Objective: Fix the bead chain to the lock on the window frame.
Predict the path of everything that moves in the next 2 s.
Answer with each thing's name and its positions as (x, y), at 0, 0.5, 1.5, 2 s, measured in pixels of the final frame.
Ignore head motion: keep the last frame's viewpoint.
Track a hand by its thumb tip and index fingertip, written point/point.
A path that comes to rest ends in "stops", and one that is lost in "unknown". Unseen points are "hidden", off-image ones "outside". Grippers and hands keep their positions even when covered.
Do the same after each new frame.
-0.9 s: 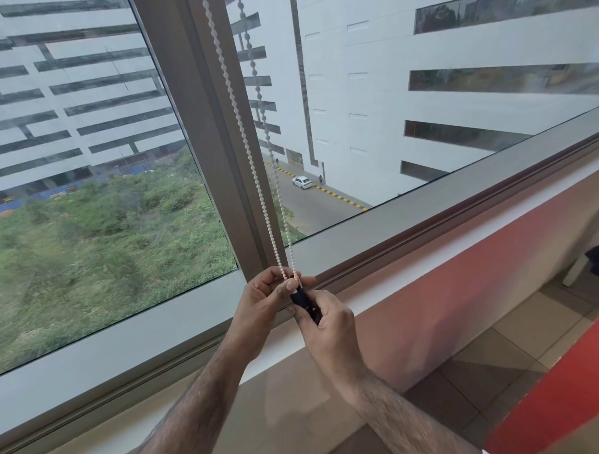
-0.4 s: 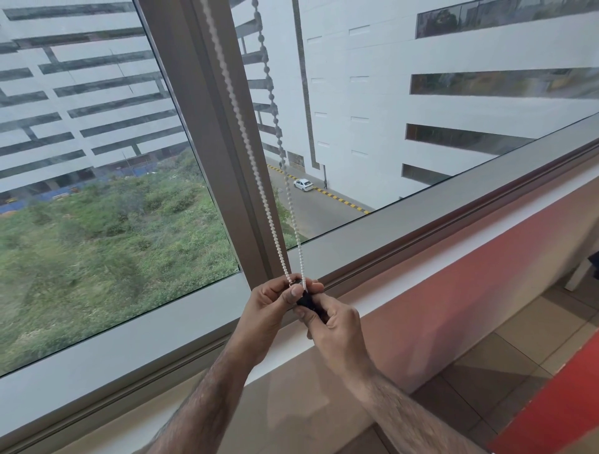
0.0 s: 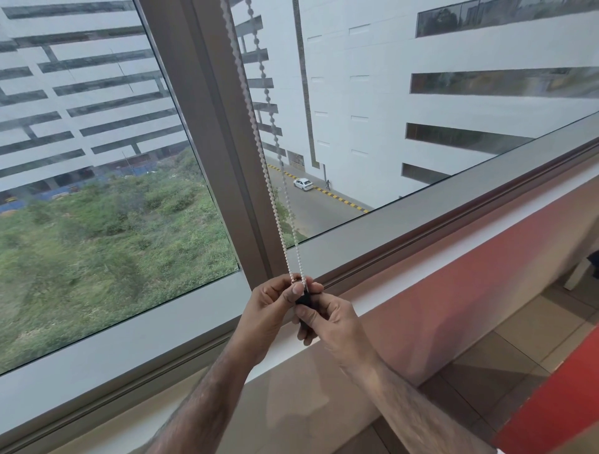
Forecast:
white bead chain: (265, 168) (278, 162) (275, 171) (270, 164)
black chain lock: (306, 303) (314, 304) (306, 295) (299, 291)
left hand: (301, 282)/(312, 285) (319, 291)/(319, 285) (317, 300)/(318, 288) (307, 295)/(311, 288)
right hand: (296, 305)/(294, 313) (303, 304)/(304, 290) (300, 304)/(297, 291) (294, 305)/(293, 299)

